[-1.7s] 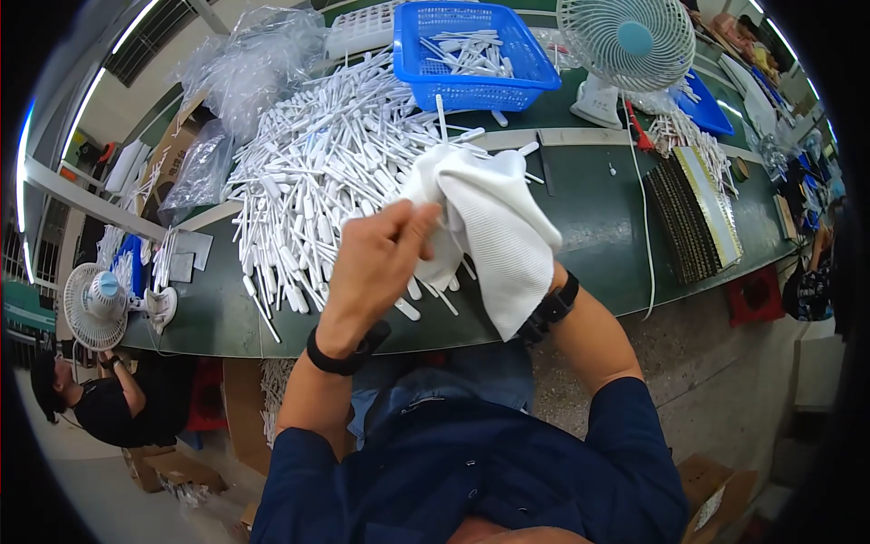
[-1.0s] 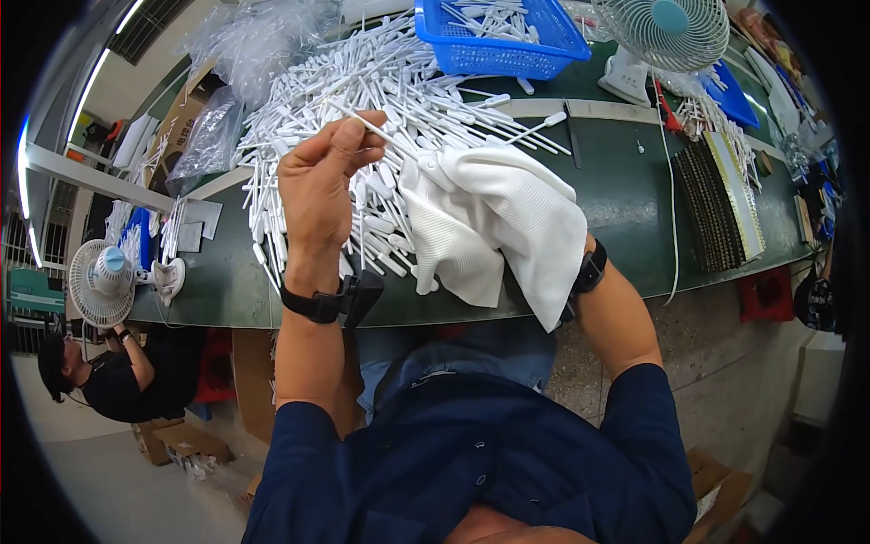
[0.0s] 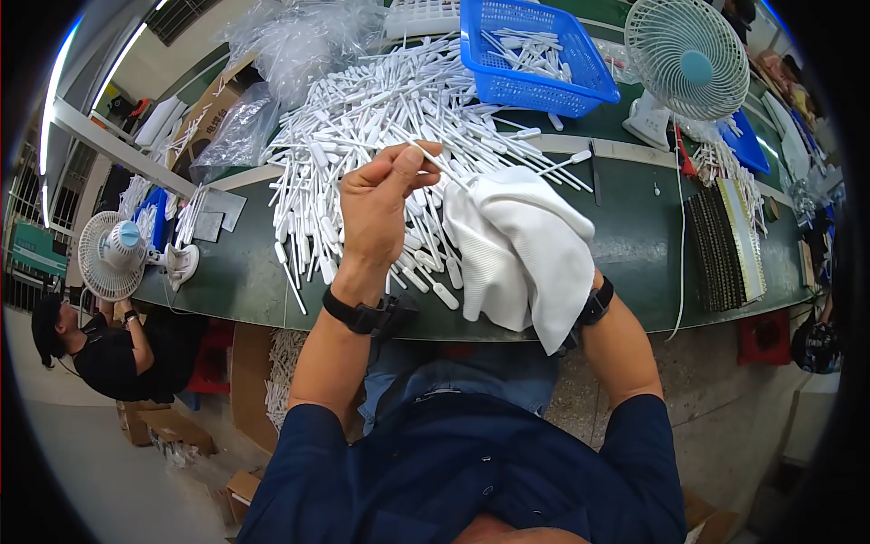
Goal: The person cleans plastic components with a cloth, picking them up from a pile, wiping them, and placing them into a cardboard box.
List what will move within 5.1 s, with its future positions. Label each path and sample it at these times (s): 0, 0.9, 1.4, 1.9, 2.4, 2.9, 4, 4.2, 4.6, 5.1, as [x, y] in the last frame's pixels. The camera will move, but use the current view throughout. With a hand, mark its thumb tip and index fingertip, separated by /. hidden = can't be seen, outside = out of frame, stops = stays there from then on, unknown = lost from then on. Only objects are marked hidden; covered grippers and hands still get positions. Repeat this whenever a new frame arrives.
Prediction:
white cloth: [522, 248] [526, 138] [527, 194] [521, 208] [531, 216] [533, 232] [527, 238] [530, 237] [533, 248] [519, 249]
white plastic stick with flat head: [290, 276] [289, 280] [289, 281] [333, 226] [466, 193] [460, 196] [452, 216] [456, 215] [443, 216] [428, 217]
left hand: [414, 152]/[431, 151] [321, 216]/[317, 212] [293, 266]/[282, 272] [334, 231]/[331, 236] [470, 201]/[468, 208] [454, 207]/[443, 223] [445, 225]/[432, 236] [446, 225]/[434, 234] [451, 222]/[443, 233] [415, 214]/[424, 227]
right hand: [507, 231]/[490, 205] [513, 128]/[517, 66] [537, 134]/[497, 128] [509, 150]/[483, 132] [511, 175]/[497, 162] [495, 215]/[488, 166] [508, 221]/[487, 202] [502, 223]/[481, 205] [492, 225]/[469, 212] [488, 242]/[465, 216]

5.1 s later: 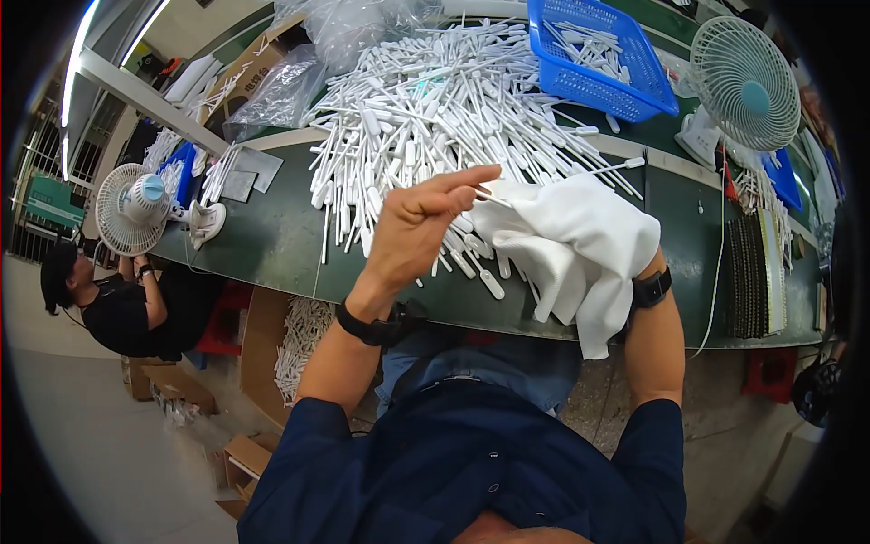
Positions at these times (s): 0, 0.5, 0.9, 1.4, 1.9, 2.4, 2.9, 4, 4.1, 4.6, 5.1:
white cloth: [576, 248] [569, 247] [577, 248] [583, 250] [569, 245] [568, 252] [569, 236] [561, 237] [562, 237] [563, 242] [566, 252]
white plastic stick with flat head: [500, 201] [492, 200] [485, 198] [485, 200] [470, 198] [479, 206] [233, 94] hidden hidden hidden hidden
white plastic stick with flat head: [326, 231] [326, 231] [326, 231] [326, 231] [326, 231] [326, 231] [326, 231] [287, 133] [280, 125] [477, 194] [475, 207]
left hand: [478, 195]/[485, 211] [492, 217]/[498, 218] [443, 192]/[442, 176] [432, 181]/[432, 166] [422, 177]/[427, 162] [418, 180]/[428, 174] [218, 99]/[220, 99] [272, 149]/[271, 152] [267, 153]/[266, 156] [423, 196]/[415, 211] [431, 205]/[413, 225]
right hand: [546, 235]/[526, 205] [539, 245]/[517, 217] [541, 260]/[515, 192] [574, 313]/[538, 234] [517, 218]/[497, 210] [516, 226]/[500, 216] [534, 209]/[521, 192] [532, 235]/[513, 193] [531, 228]/[513, 189] [528, 238]/[507, 195] [541, 245]/[513, 223]

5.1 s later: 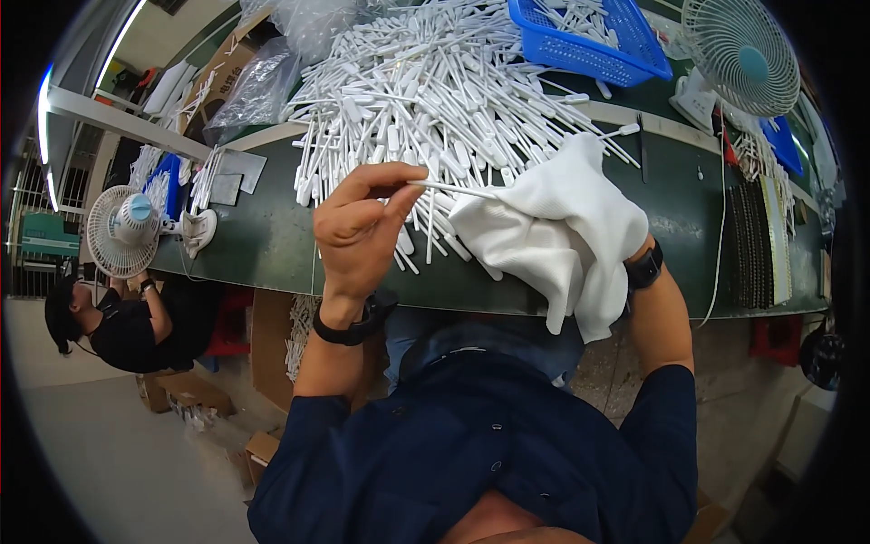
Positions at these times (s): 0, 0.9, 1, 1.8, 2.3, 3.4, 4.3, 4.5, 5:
white cloth: [560, 228] [562, 225] [564, 226] [568, 241] [573, 242] [561, 204] stops
white plastic stick with flat head: [462, 190] [488, 195] [492, 200] [488, 230] [455, 208] outside hidden hidden hidden
white plastic stick with flat head: [307, 223] [307, 223] [307, 223] [307, 223] [307, 223] [307, 223] [307, 223] [306, 216] [287, 210]
left hand: [416, 193]/[400, 216] [458, 196]/[460, 192] [464, 199]/[467, 195] [449, 207]/[437, 228] [377, 177]/[367, 214] outside [311, 241]/[302, 247] [310, 239]/[304, 243] [285, 246]/[288, 253]
right hand: [534, 223]/[503, 202] [527, 252]/[492, 208] [527, 251]/[495, 209] [529, 257]/[534, 240] [535, 271]/[549, 259] [547, 170]/[534, 137] [553, 136]/[534, 114] [554, 128]/[529, 117] [551, 121]/[519, 123]

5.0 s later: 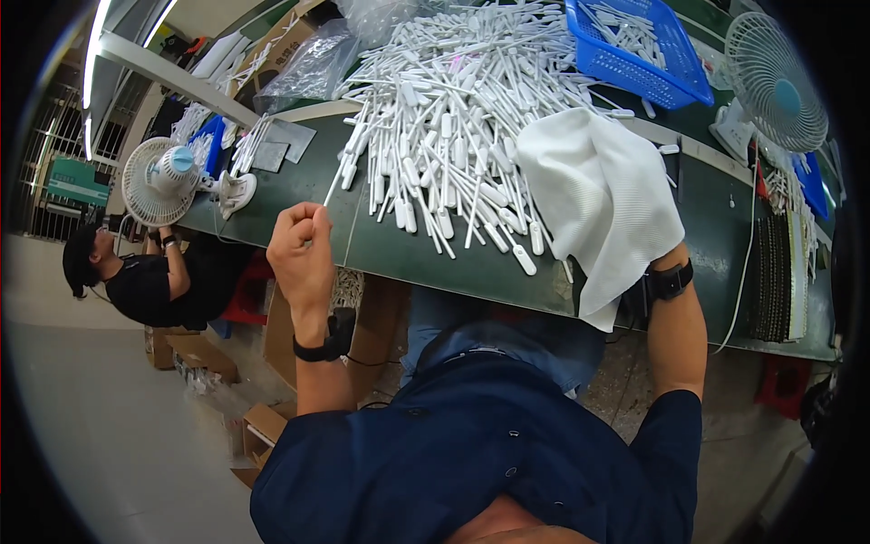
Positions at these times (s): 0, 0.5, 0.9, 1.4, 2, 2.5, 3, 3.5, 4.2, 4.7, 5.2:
white cloth: [601, 201] [593, 214] [595, 230] [596, 228] [586, 228] [603, 243] [632, 214] [607, 210] [588, 212] [599, 206] [597, 193]
white plastic stick with flat head: [340, 170] [518, 182] [527, 193] [520, 185] [506, 184] [495, 184] [502, 97] hidden hidden hidden hidden
white plastic stick with flat head: hidden hidden hidden hidden hidden hidden hidden hidden [346, 156] [434, 159] [564, 177]
left hand: [325, 213]/[326, 220] [464, 204]/[456, 214] [479, 196]/[472, 208] [461, 184]/[461, 175] [485, 188]/[485, 187] [453, 169]/[452, 168] [430, 67]/[433, 68] [468, 28]/[451, 19] [351, 169]/[338, 171] [530, 202]/[523, 208] [534, 207]/[539, 207]
right hand: [598, 126]/[567, 125] [568, 201]/[559, 154] [556, 225]/[527, 174] [579, 221]/[548, 170] [551, 227]/[522, 184] [567, 220]/[550, 193] [608, 191]/[585, 160] [607, 177]/[592, 135] [568, 188]/[557, 144] [580, 183]/[575, 136] [578, 168]/[591, 122]

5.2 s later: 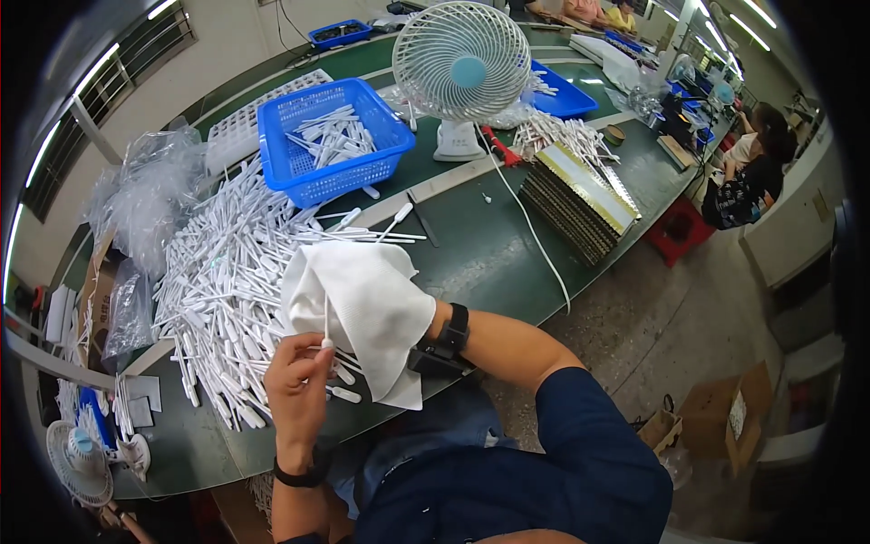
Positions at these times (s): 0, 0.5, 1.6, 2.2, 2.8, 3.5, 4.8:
white cloth: [359, 306] [353, 315] [342, 328] [335, 335] [342, 333] [344, 330] [345, 321]
white plastic stick with flat head: [326, 316] [317, 316] [256, 325] [238, 345] [262, 324] [263, 324] hidden
left hand: [322, 354]/[326, 351] [322, 347]/[326, 344] [218, 322]/[220, 308] [208, 337]/[209, 321] [243, 330]/[242, 312] [225, 332]/[230, 323] [188, 408]/[184, 411]
right hand: [332, 300]/[317, 258] [323, 315]/[308, 278] [302, 334]/[300, 312] [304, 341]/[285, 297] [304, 338]/[287, 310] [309, 321]/[301, 304] [320, 337]/[303, 322]

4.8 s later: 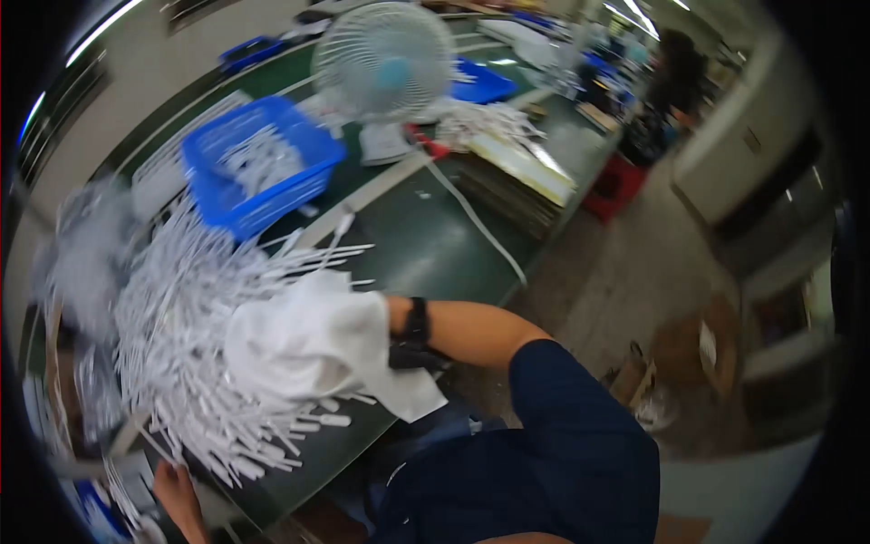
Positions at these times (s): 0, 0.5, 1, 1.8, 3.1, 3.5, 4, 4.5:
white cloth: [315, 343] [316, 348] [327, 342] [333, 362] [333, 370] [337, 364] [331, 343] [312, 279]
white plastic stick with flat head: [152, 442] [253, 381] [263, 357] hidden [243, 379] [245, 376] [236, 284] [239, 201]
left hand: [179, 469]/[176, 473] [247, 399]/[248, 393] [266, 366]/[270, 365] [269, 376]/[286, 387] [215, 395]/[209, 381] [220, 390]/[214, 377] [198, 399]/[188, 383] [183, 436]/[171, 436]
right hand: [295, 366]/[274, 354] [268, 352]/[279, 361] [287, 366]/[273, 361] [293, 366]/[287, 348] [353, 409]/[306, 372] [354, 398]/[307, 363] [296, 337]/[278, 324] [279, 231]/[262, 215]

